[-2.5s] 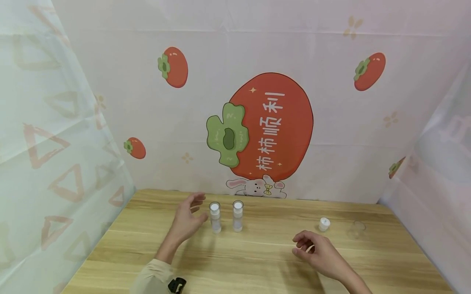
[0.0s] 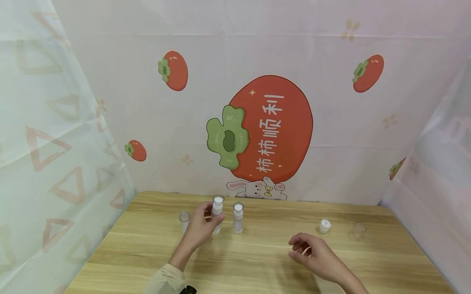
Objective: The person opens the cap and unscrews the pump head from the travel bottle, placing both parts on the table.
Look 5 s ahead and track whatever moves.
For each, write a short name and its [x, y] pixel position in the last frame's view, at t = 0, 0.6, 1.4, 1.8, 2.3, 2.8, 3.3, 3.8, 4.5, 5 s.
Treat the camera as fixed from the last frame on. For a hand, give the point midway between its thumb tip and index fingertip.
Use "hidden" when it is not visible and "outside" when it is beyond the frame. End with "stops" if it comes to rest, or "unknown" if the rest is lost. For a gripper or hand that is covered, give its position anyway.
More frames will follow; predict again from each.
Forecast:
clear travel bottle body: [216, 224] [220, 223] [229, 221] [235, 225] [241, 232] [248, 238] [252, 241] [253, 241] [257, 241] [258, 241]
clear plastic cap: [219, 202] [226, 201] [243, 207] [250, 211] [257, 222] [267, 233] [271, 239] [272, 240] [276, 239] [278, 239]
white pump head: [218, 206] [224, 205] [240, 210] [247, 214] [253, 224] [263, 235] [266, 240] [267, 240] [272, 239] [273, 239]
left hand: [217, 211] [224, 211] [240, 218] [245, 223] [252, 234] [258, 245] [260, 250] [260, 250] [259, 246] [261, 246]
right hand: [286, 250] [284, 251] [279, 250] [278, 250] [274, 245] [269, 239] stops

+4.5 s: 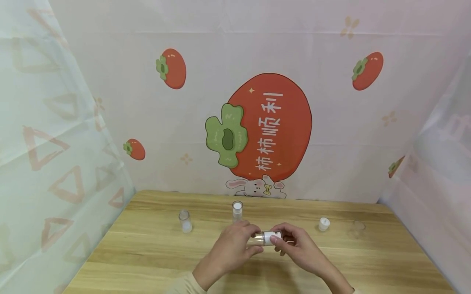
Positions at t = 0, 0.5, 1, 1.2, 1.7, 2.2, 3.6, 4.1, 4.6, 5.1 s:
clear travel bottle body: [256, 239] [257, 240] [257, 241] [257, 242] [258, 241] [258, 240] [255, 240] [251, 238] [248, 236] [247, 235]
clear plastic cap: [275, 238] [277, 238] [277, 239] [277, 240] [278, 239] [278, 237] [278, 237] [284, 232] [293, 230] [311, 228]
white pump head: [271, 238] [272, 238] [272, 239] [273, 241] [273, 239] [273, 237] [272, 238] [266, 235] [263, 232] [262, 231]
right hand: [267, 238] [268, 239] [267, 241] [267, 242] [268, 240] [268, 239] [270, 240] [277, 233] [287, 230] [300, 222]

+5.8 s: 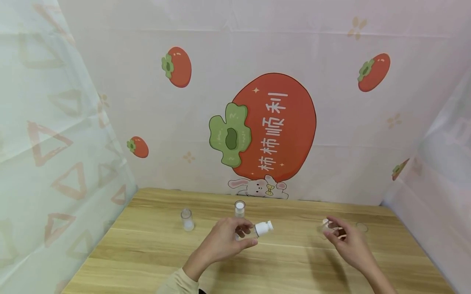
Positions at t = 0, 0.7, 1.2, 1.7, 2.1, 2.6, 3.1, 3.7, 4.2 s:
clear travel bottle body: [248, 233] [248, 233] [248, 233] [246, 233] [246, 233] [246, 233] [246, 230] [245, 222] [253, 226]
clear plastic cap: [330, 228] [343, 231] [347, 233] [348, 235] stops
white pump head: [263, 228] [263, 228] [263, 229] [262, 229] [262, 229] [261, 229] [261, 225] [261, 216] [270, 221]
left hand: [252, 238] [252, 238] [251, 238] [251, 238] [250, 238] [250, 238] [250, 234] [250, 224] [258, 229]
right hand: [323, 226] [335, 229] [341, 231] [345, 232] [346, 232] [346, 231] [347, 229] [332, 227] [308, 228]

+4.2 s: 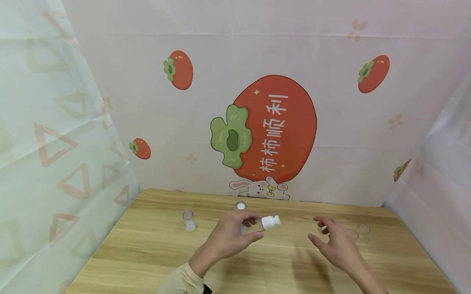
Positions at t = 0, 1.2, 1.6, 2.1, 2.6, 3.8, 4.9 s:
clear travel bottle body: [254, 226] [263, 238] stops
white pump head: [271, 221] [281, 236] stops
left hand: [258, 229] [267, 240] stops
right hand: [308, 229] [275, 238] [274, 237] [273, 236] [271, 237] [272, 236] [276, 239]

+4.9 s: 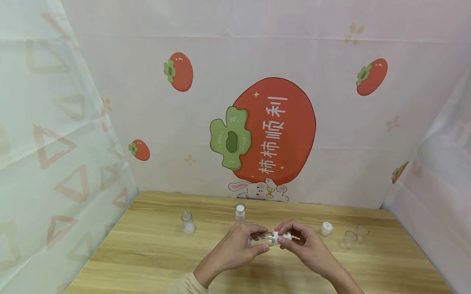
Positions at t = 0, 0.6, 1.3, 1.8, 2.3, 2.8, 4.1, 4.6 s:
white pump head: [281, 238] [281, 235] [281, 239] [282, 241] [289, 236] [299, 231] [315, 229] [314, 230]
right hand: [275, 240] [274, 238] [275, 242] [275, 242] [279, 238] [288, 230] [308, 231] [310, 233]

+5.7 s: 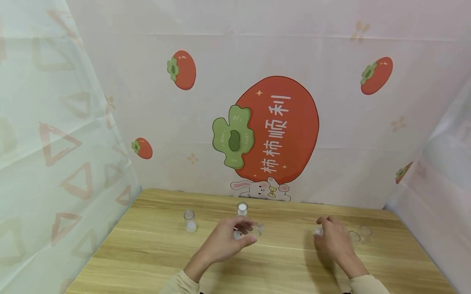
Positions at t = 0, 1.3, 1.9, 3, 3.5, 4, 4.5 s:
clear travel bottle body: [249, 232] [212, 214] [213, 216] [215, 218] [216, 218] [216, 217] hidden
left hand: [253, 233] [216, 213] [213, 216] [213, 218] [213, 216] [217, 206] [234, 206]
right hand: [314, 231] [303, 235] [299, 239] stops

